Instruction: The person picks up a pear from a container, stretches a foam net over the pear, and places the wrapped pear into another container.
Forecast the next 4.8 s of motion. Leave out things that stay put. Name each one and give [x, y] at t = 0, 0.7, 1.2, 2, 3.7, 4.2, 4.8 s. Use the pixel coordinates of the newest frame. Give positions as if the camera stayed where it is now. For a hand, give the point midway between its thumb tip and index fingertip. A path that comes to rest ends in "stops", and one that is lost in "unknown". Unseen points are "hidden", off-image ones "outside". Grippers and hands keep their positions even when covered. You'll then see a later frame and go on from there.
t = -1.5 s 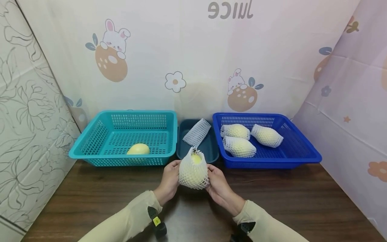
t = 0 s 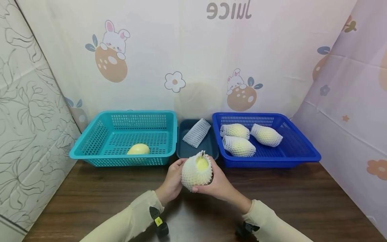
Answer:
pear in white foam net: [197, 171] [203, 165] [224, 140] [263, 127] [267, 148] [273, 149] [273, 149]
left hand: [197, 161] [192, 163] [173, 149] [173, 154] stops
right hand: [201, 171] [207, 164] [230, 136] [267, 123] [272, 148] [256, 138] [234, 154]

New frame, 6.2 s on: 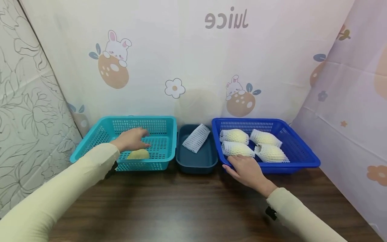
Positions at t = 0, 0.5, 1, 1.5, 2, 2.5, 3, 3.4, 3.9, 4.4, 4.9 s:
yellow pear: [138, 156] [141, 155] [142, 155] [141, 150] [146, 142] [161, 147] [179, 160] [187, 178] [189, 181] [191, 184] [193, 187]
left hand: [155, 142] [148, 152] [149, 158] [149, 152] [154, 144] [169, 149] [187, 161] [195, 179] [203, 189] [200, 193] [208, 192]

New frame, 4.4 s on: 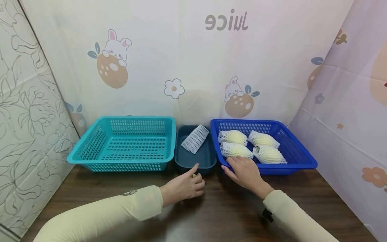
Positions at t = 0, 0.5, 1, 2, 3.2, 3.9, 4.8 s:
left hand: [199, 193] [207, 192] [201, 180] [200, 187] stops
right hand: [233, 168] [232, 168] [233, 168] [232, 159] [206, 128] [203, 130] [206, 120]

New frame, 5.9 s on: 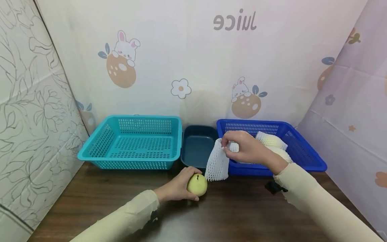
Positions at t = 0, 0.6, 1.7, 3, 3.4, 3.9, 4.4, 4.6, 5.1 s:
white foam net: [218, 161] [217, 160] [199, 159] [197, 147] [188, 149] [200, 152] [203, 155] [197, 161] [196, 178]
left hand: [206, 188] [206, 180] [205, 160] [200, 149] [198, 145] [201, 155] [198, 149] [194, 151] [195, 166]
right hand: [230, 149] [229, 149] [215, 155] [214, 148] [208, 153] [211, 148] [210, 153] [210, 157] [211, 171]

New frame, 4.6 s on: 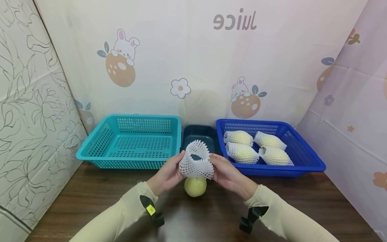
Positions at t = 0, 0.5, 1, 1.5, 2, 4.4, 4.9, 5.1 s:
yellow pear: [195, 186] [195, 186] [195, 186] [195, 186] [195, 186] [196, 178] stops
white foam net: [197, 161] [195, 178] [196, 183] [196, 183] [196, 182] [196, 176] stops
left hand: [193, 151] [194, 166] [193, 173] [193, 175] [191, 176] [199, 171] [200, 171] unknown
right hand: [209, 157] [210, 170] [210, 177] [211, 179] [212, 180] [212, 180] [206, 170] [203, 175]

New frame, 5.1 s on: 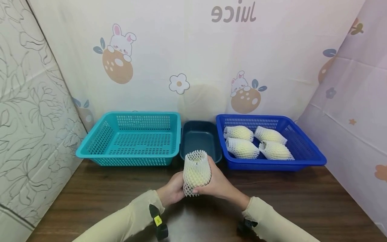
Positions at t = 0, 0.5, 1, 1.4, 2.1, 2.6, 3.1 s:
yellow pear: [198, 175] [201, 172] [226, 145] [256, 119] [252, 128] [253, 135] hidden
white foam net: [197, 173] [201, 170] [226, 143] [256, 117] [251, 128] [252, 134] hidden
right hand: [202, 171] [207, 168] [233, 144] [263, 121] [262, 128] [261, 138] unknown

